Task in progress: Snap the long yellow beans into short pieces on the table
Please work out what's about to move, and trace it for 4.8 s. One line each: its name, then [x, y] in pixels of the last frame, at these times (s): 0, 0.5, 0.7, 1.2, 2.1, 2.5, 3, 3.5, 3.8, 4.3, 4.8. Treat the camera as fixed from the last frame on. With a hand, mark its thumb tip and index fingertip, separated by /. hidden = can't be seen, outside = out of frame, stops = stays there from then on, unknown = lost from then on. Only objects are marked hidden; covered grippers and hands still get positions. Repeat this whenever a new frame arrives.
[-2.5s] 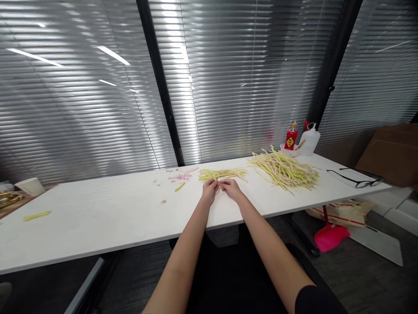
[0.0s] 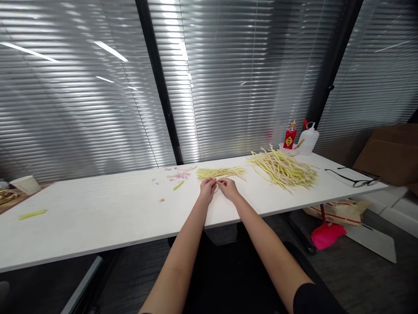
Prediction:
long yellow bean: [217, 183] [215, 184] [216, 184] [216, 184] [216, 184] [215, 184] [218, 190] [220, 191] stops

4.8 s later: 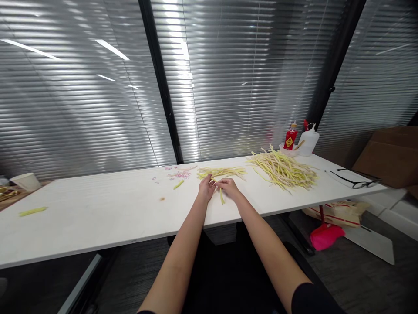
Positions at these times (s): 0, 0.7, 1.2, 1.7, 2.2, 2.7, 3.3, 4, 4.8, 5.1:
long yellow bean: [221, 192] [221, 192] [220, 179] [224, 176] [228, 178] [226, 178] [224, 178] stops
left hand: [211, 174]/[212, 174] [215, 176]/[214, 177] [211, 174]/[210, 177] [219, 178]/[217, 180] [225, 182]/[224, 184] [220, 179]/[218, 180] [216, 177]/[213, 179] [216, 177]/[214, 179] [218, 177]/[217, 179] [219, 180]/[219, 179]
right hand: [216, 184]/[217, 186] [216, 183]/[216, 186] [219, 180]/[218, 176] [224, 174]/[224, 174] [230, 171]/[229, 171] [233, 171]/[233, 169] [236, 169]/[235, 167] [235, 169]/[237, 168] [233, 171]/[235, 169] [226, 174]/[225, 172]

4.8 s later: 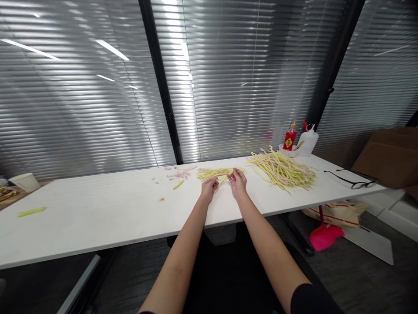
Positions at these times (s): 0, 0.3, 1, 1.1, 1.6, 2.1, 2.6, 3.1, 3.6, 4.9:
right hand: [233, 171]/[234, 169] [226, 174]/[225, 172] [220, 180]/[217, 179] stops

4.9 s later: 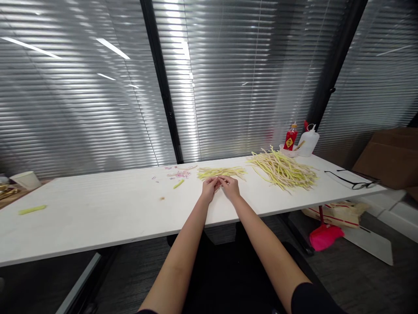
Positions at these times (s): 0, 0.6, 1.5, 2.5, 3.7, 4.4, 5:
left hand: [219, 177]/[219, 179] [219, 177]/[218, 179] [219, 178]/[219, 179] [219, 180]/[218, 182] [216, 177]/[216, 180] [211, 174]/[211, 177] [210, 174]/[210, 176]
right hand: [221, 179]/[218, 177] [220, 179]/[217, 177] [221, 179]/[217, 178] [219, 180]/[217, 181] [217, 181]/[215, 178] [218, 182]/[213, 182] [218, 180]/[217, 187]

